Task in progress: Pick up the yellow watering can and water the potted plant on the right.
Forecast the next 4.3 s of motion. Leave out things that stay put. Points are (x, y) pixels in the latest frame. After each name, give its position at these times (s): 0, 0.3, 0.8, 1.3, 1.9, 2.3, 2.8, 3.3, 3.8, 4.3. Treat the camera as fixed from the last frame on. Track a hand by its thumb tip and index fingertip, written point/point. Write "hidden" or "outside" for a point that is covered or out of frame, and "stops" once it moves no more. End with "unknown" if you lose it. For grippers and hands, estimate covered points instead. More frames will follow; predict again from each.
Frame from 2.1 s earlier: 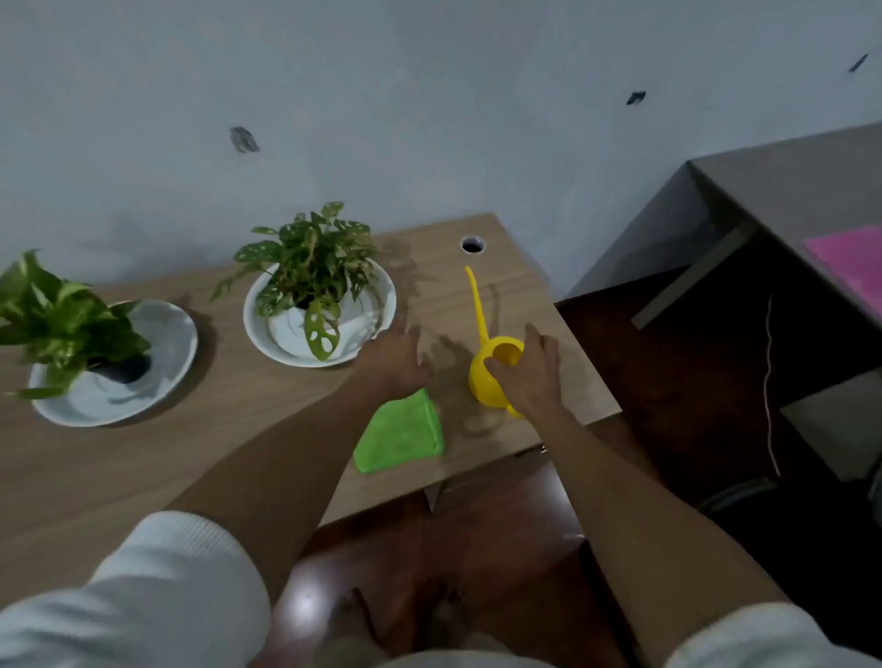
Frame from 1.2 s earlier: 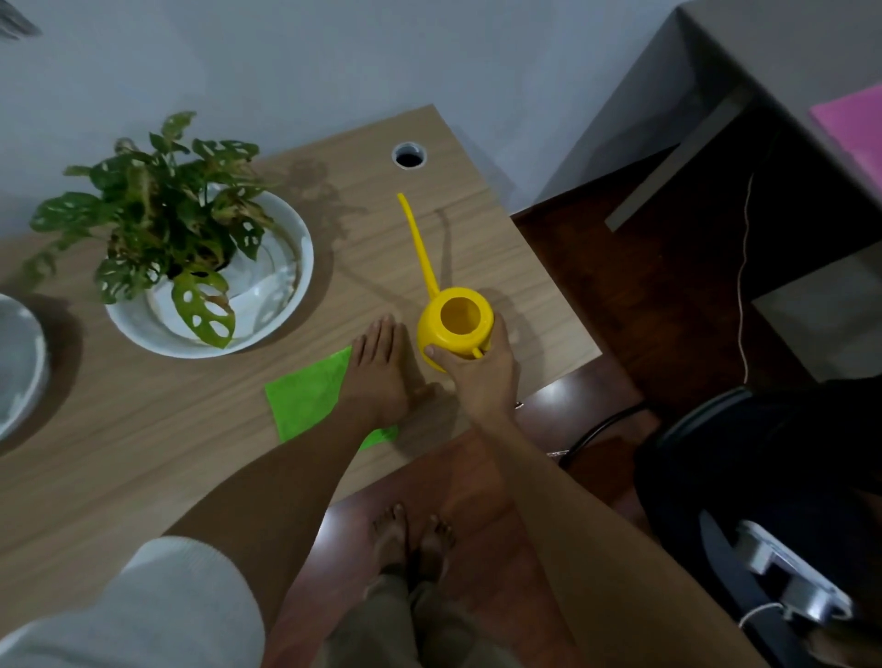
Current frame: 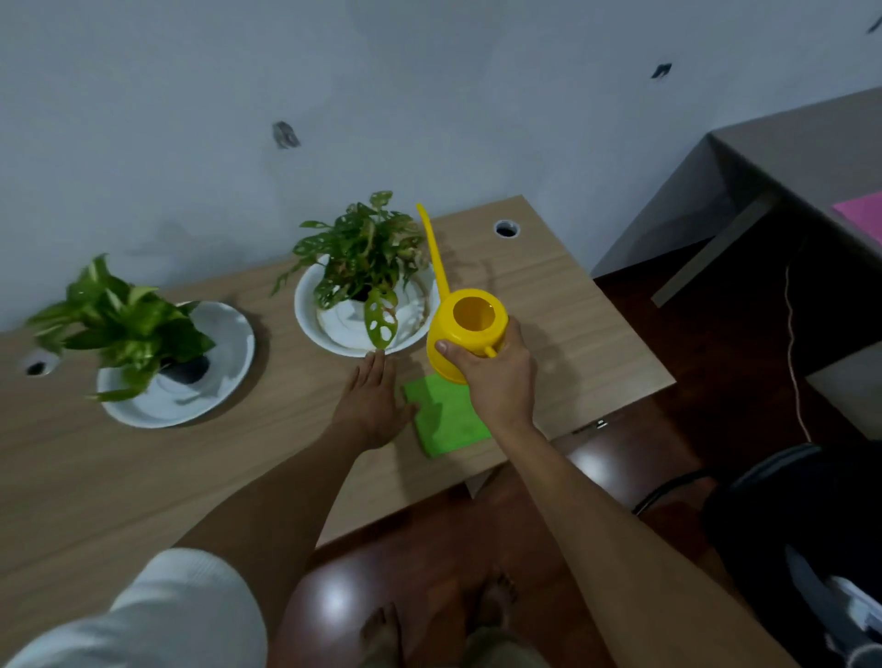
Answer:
yellow watering can: (466, 332) (392, 357) (357, 374) (358, 352) (353, 339) (341, 342) (353, 357) (355, 338) (333, 345) (353, 362)
left hand: (419, 399)/(386, 354) (358, 422)/(338, 372) (339, 441)/(323, 399) stops
right hand: (439, 342)/(483, 317) (366, 359)/(419, 337) (339, 374)/(383, 359) (338, 341)/(393, 335) (329, 316)/(387, 313) (321, 313)/(370, 318) (335, 329)/(383, 341) (328, 304)/(390, 315) (316, 317)/(362, 328) (338, 335)/(380, 350)

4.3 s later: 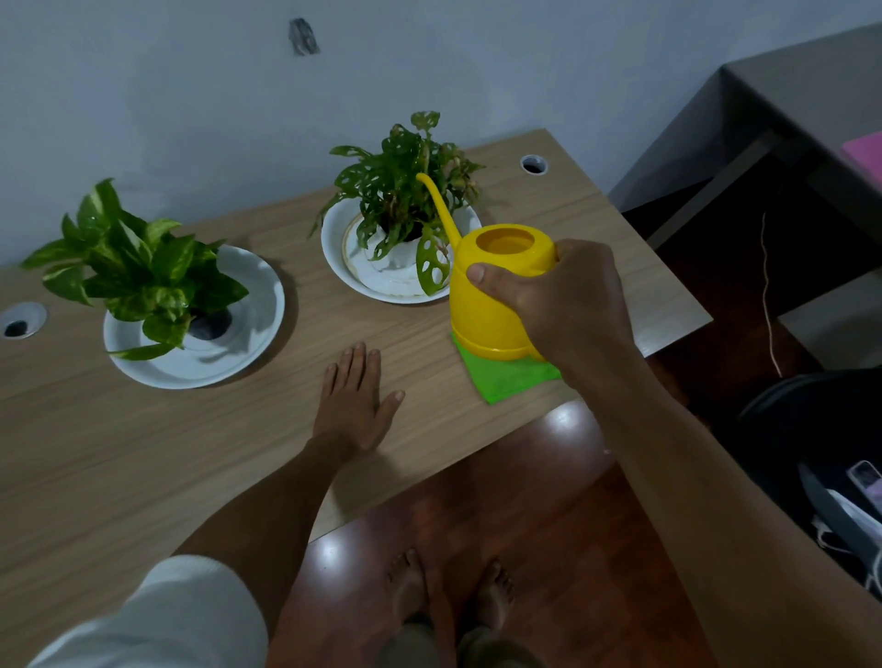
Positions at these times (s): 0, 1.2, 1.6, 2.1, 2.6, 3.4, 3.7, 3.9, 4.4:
yellow watering can: (500, 289) (503, 291) (486, 289) (495, 292) (518, 264) (483, 228) (502, 224) (510, 227) (482, 250)
right hand: (469, 261)/(516, 278) (473, 261)/(520, 279) (458, 260)/(503, 275) (465, 262)/(512, 273) (490, 229)/(541, 250) (452, 190)/(510, 207) (472, 177)/(531, 190) (485, 186)/(535, 204) (452, 211)/(515, 242)

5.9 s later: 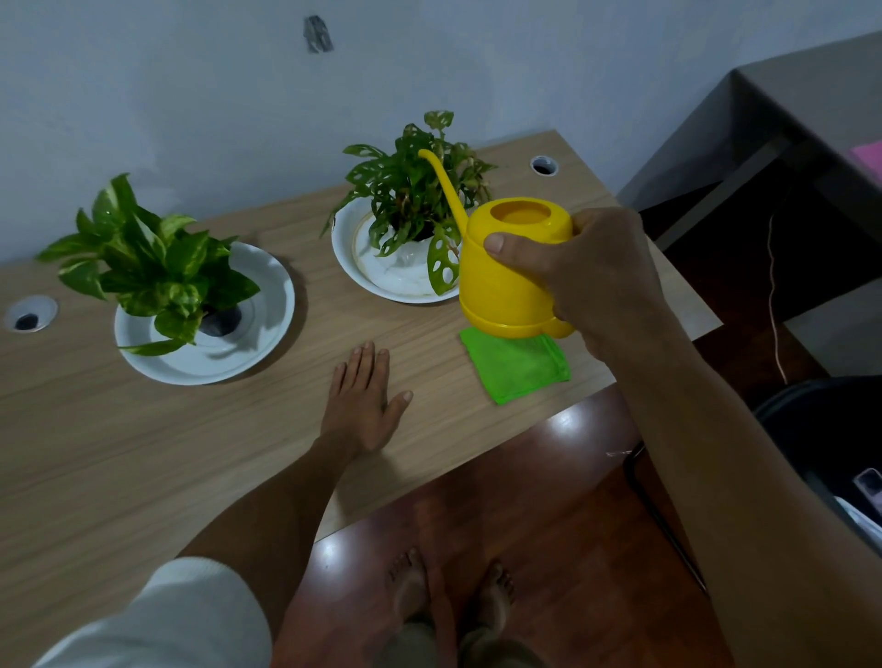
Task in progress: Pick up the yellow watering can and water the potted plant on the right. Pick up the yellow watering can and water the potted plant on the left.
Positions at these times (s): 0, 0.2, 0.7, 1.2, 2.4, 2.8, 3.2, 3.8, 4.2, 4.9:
yellow watering can: (513, 267) (521, 276) (532, 274) (505, 266) (384, 285) (246, 335) (250, 355) (233, 334) (231, 359) (241, 320)
left hand: (404, 388)/(380, 349) (405, 389)/(380, 348) (404, 389)/(379, 349) (405, 389)/(380, 350) (300, 429)/(254, 402) (250, 448)/(203, 423) stops
right hand: (488, 230)/(539, 258) (497, 242)/(547, 267) (507, 241)/(556, 265) (479, 232)/(534, 253) (344, 268)/(385, 245) (207, 330)/(248, 310) (191, 344)/(253, 312) (156, 332)/(235, 295) (164, 355)/(239, 313) (169, 318)/(244, 279)

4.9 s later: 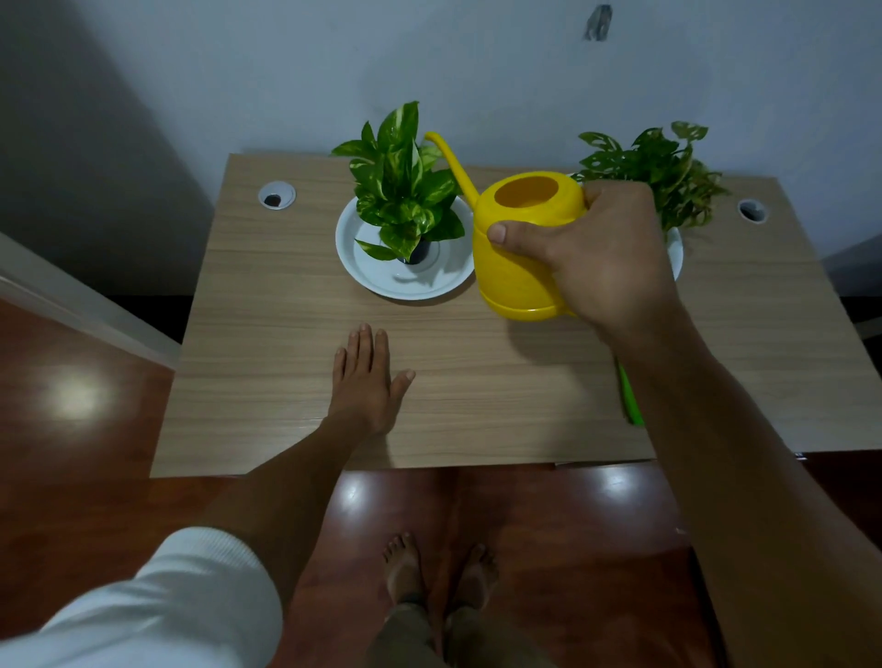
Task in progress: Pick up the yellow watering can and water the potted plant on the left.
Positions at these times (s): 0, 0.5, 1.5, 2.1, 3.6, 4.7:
yellow watering can: (526, 245) (502, 228) (493, 271) (540, 299) (534, 301) (519, 290)
right hand: (487, 222)/(534, 213) (466, 204)/(508, 198) (457, 248)/(506, 237) (508, 279)/(557, 260) (497, 284)/(550, 267) (484, 275)/(529, 255)

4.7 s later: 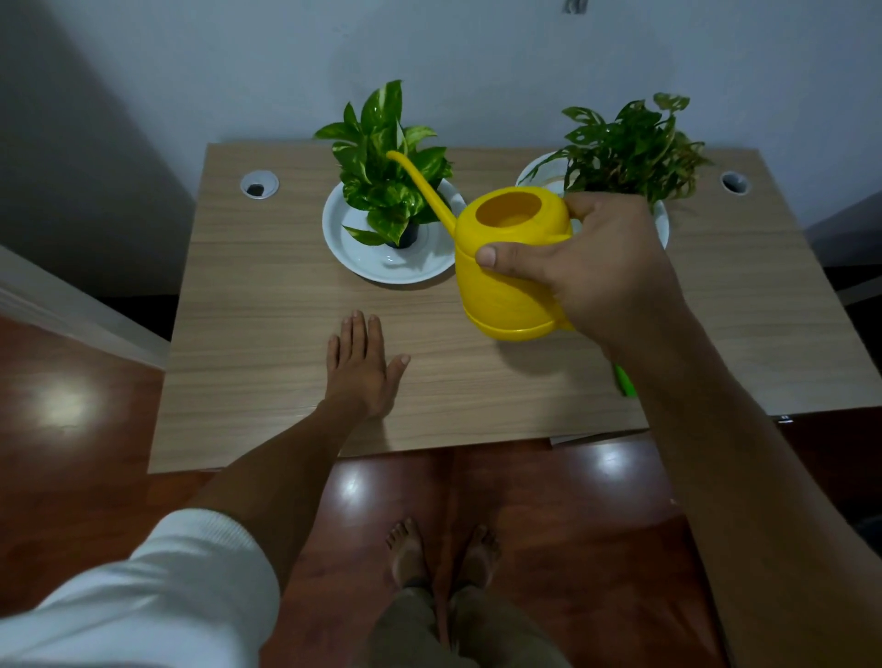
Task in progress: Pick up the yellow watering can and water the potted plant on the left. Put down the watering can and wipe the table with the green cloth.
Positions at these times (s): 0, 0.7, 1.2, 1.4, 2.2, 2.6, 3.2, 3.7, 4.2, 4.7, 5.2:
yellow watering can: (511, 263) (552, 285) (655, 293) (713, 305) (799, 325) (785, 333) stops
green cloth: (626, 381) (626, 381) (626, 381) (626, 381) (626, 381) (626, 381) (626, 381) (626, 381) (776, 309) (738, 310) (707, 267)
left hand: (401, 354)/(368, 318) (456, 357)/(423, 317) (588, 350)/(547, 308) (650, 347)/(606, 305) (772, 350)/(728, 301) (765, 361)/(722, 304) (721, 326)/(713, 294) (626, 329)/(616, 313) (635, 322)/(627, 316) (610, 306)/(614, 310) (547, 290)/(543, 291)
right hand: (478, 246)/(520, 226) (562, 284)/(585, 264) (733, 305)/(740, 268) (800, 318)/(807, 277) (860, 321)/outside (833, 326)/(864, 305) (848, 316)/outside (701, 326)/(691, 300) (694, 313)/(688, 319) (660, 301)/(646, 302) (636, 309)/(643, 298)

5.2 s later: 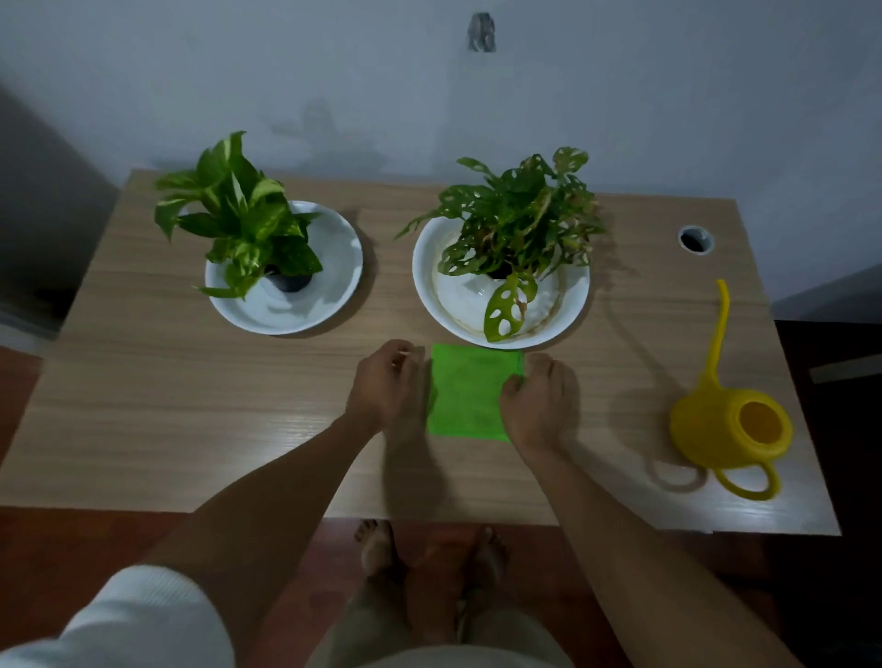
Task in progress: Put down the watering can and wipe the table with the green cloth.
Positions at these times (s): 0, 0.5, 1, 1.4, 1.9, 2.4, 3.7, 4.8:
green cloth: (475, 391) (471, 382) (420, 391) (410, 337) (403, 273) (411, 225) (389, 208) (358, 367)
left hand: (416, 356)/(416, 356) (323, 394)/(309, 350) (306, 389)/(307, 350) (313, 389)/(309, 349) (322, 381)/(315, 343) (323, 381)/(317, 343) (322, 377)/(314, 339) (273, 398)/(260, 361)
right hand: (518, 386)/(529, 374) (423, 391)/(427, 356) (369, 396)/(392, 356) (372, 337)/(396, 307) (373, 268)/(400, 246) (390, 221)/(416, 202) (351, 210)/(357, 187) (311, 370)/(323, 337)

